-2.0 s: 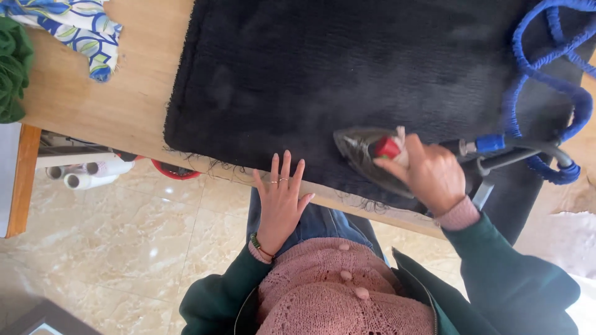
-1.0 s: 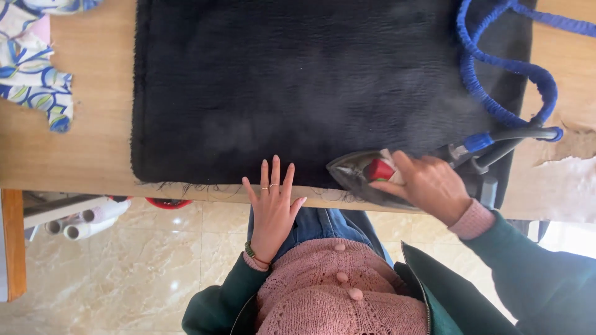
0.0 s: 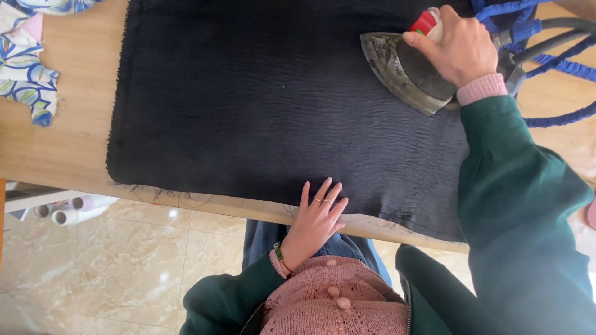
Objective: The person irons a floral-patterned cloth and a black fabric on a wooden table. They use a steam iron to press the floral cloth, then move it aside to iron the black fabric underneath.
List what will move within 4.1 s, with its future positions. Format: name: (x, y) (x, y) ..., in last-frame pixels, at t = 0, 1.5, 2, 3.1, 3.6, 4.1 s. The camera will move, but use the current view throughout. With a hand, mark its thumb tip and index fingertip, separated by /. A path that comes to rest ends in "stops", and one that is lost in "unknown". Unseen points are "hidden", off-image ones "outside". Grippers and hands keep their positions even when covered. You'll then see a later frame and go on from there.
steam iron with red handle: (424, 67) (411, 199) (379, 208) (363, 171) (344, 200) (398, 179)
left hand: (342, 223)/(345, 199) (308, 241)/(309, 215) (303, 240)/(302, 216) (305, 242)/(304, 216) (303, 249)/(302, 222) (310, 266)/(315, 246)
right hand: (405, 33)/(442, 33) (397, 199)/(429, 191) (355, 223)/(380, 210) (332, 176)/(363, 159) (314, 218)/(341, 199) (377, 188)/(403, 168)

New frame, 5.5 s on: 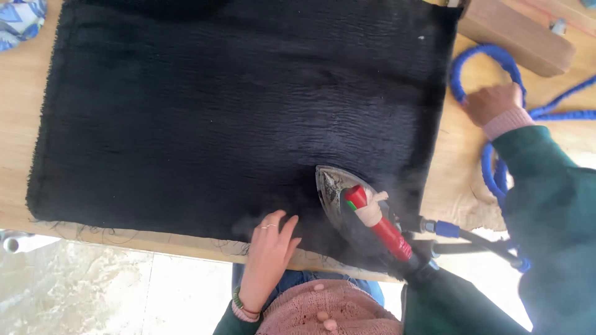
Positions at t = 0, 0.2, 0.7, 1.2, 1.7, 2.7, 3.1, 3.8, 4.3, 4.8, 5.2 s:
steam iron with red handle: (365, 219) (365, 219) (365, 219) (365, 219) (358, 206) (384, 92) (385, 99) (371, 154) (358, 144) (359, 49) (359, 51)
blue fabric-covered steam hose: (508, 98) (496, 110) stops
left hand: (297, 236)/(295, 217) (290, 231)/(286, 214) (280, 227)/(271, 214) (283, 228)/(277, 215) (278, 231)/(274, 216) (286, 238)/(284, 218) (286, 240)/(285, 223) (292, 250)/(290, 240) (295, 248)/(287, 245) (294, 247)/(296, 232) (295, 246)/(297, 228)
right hand: (458, 103)/(467, 108) (385, 85)/(374, 88) (424, 26)/(438, 11) (441, 60)/(473, 39) (353, 200)/(373, 185) (388, 45)/(407, 63) (387, 55)/(408, 71) (368, 125)/(395, 131) (351, 119)/(377, 115) outside/(381, 8) (352, 2)/(380, 11)

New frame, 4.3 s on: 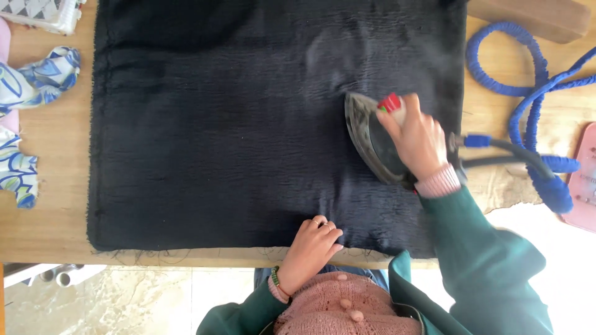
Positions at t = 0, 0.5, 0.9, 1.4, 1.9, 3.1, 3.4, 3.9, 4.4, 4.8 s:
steam iron with red handle: (387, 138) (373, 47) (375, 49) (392, 137) (390, 56) (340, 35) (342, 32) (362, 35) (391, 125) (355, 124)
left hand: (340, 247)/(333, 245) (339, 246)/(339, 231) (340, 245)/(339, 227) (340, 241)/(340, 222) (337, 237)/(333, 227) (335, 232)/(330, 220) (339, 234)/(333, 224) (335, 232)/(329, 220) (337, 233)/(332, 210) (338, 235)/(332, 215)
right hand: (380, 115)/(404, 107) outside/(391, 5) (364, 4)/(392, 8) (384, 115)/(413, 109) (381, 11)/(410, 16) outside outside outside (384, 100)/(410, 102) (340, 103)/(366, 99)

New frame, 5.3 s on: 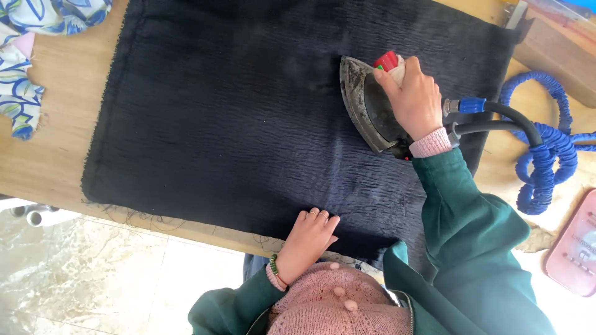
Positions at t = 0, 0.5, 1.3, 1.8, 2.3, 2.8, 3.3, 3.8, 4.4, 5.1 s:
steam iron with red handle: (382, 105) (382, 99) (375, 54) (387, 45) (382, 161) (356, 130) (336, 40) (338, 36) (359, 42) (322, 100)
left hand: (335, 238)/(333, 224) (338, 239)/(339, 223) (337, 238)/(337, 223) (333, 238)/(332, 221) (330, 246)/(329, 227) (322, 251)/(322, 235) (245, 233)/(247, 216) (247, 226)/(250, 210) stops
right hand: (377, 72)/(404, 82) (377, 61)/(402, 71) (375, 5)/(397, 8) outside (371, 142)/(398, 140) (344, 100)/(374, 101) outside outside/(359, 1) outside/(381, 8) (315, 66)/(343, 78)

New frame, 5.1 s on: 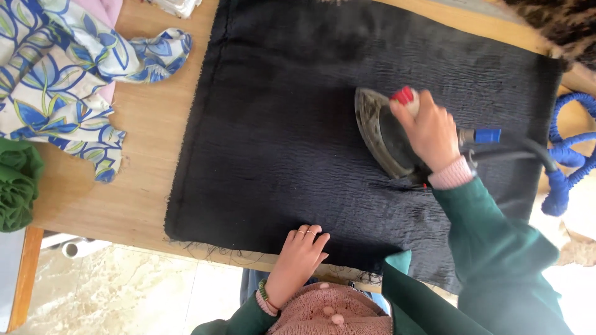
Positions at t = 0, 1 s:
steam iron with red handle: (397, 134) (386, 76)
right hand: (392, 103)/(417, 112) (385, 29)/(407, 43)

